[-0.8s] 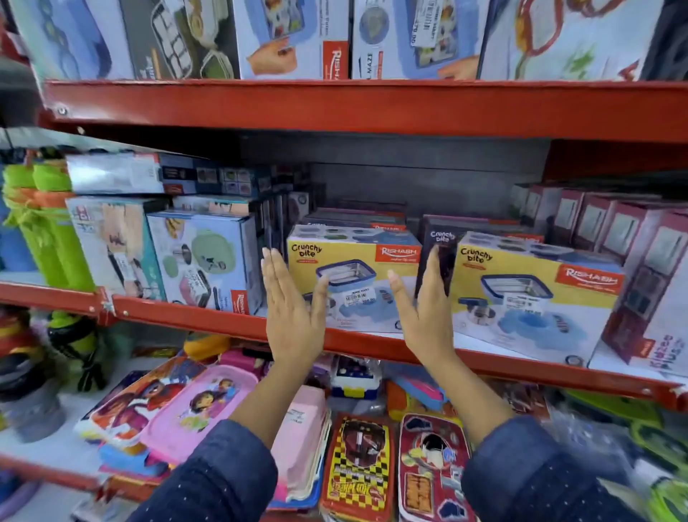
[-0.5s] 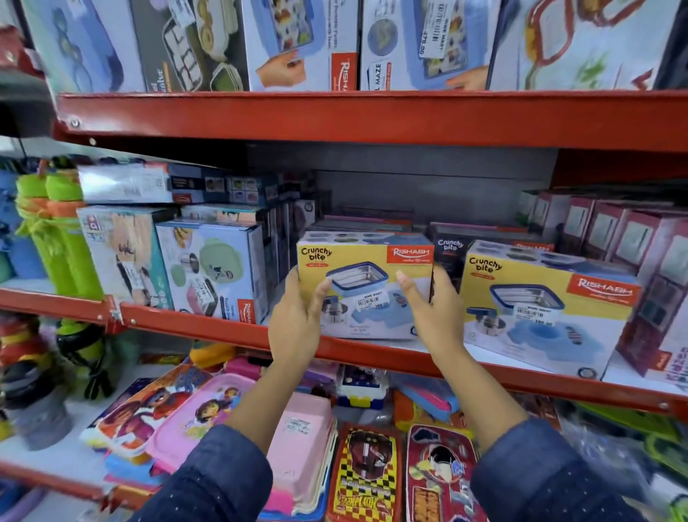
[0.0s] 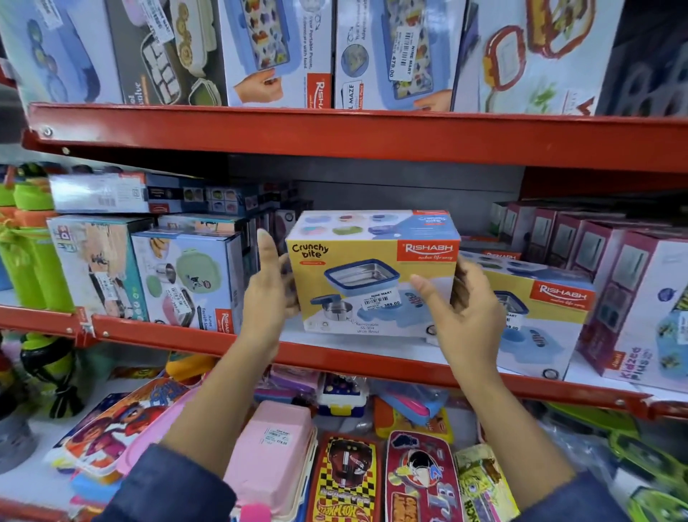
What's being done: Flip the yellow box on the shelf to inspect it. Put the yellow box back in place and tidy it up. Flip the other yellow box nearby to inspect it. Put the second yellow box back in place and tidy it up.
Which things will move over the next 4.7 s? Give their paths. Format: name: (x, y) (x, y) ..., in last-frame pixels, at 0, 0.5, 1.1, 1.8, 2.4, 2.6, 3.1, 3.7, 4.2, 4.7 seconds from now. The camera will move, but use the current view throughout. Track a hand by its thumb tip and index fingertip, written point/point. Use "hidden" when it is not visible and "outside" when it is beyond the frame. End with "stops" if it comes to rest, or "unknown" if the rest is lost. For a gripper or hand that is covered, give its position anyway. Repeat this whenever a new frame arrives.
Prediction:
yellow and purple Crunchy Bite box: (374, 276) (364, 282) (336, 280) (331, 292) stops
yellow and purple Crunchy Bite box: (529, 317) (529, 317) (529, 317) (529, 317) (521, 310) (534, 302) (518, 305) (498, 304) (494, 306) (484, 310)
left hand: (269, 233)/(317, 252) (304, 304)/(300, 266) (301, 317)/(281, 277) (321, 331)/(288, 286) (475, 313)/(448, 297) (475, 290)/(454, 289) (456, 277)/(434, 280) (448, 332)/(427, 288) (458, 324)/(412, 278) (455, 339)/(408, 286)
right hand: (417, 276)/(443, 252) (431, 262)/(428, 257) (376, 320)/(394, 275) (392, 322)/(431, 280) (551, 325)/(586, 309) (602, 301)/(580, 327) (542, 359)/(560, 318) (528, 331)/(555, 302) (513, 319)/(551, 298) (509, 323)/(530, 302)

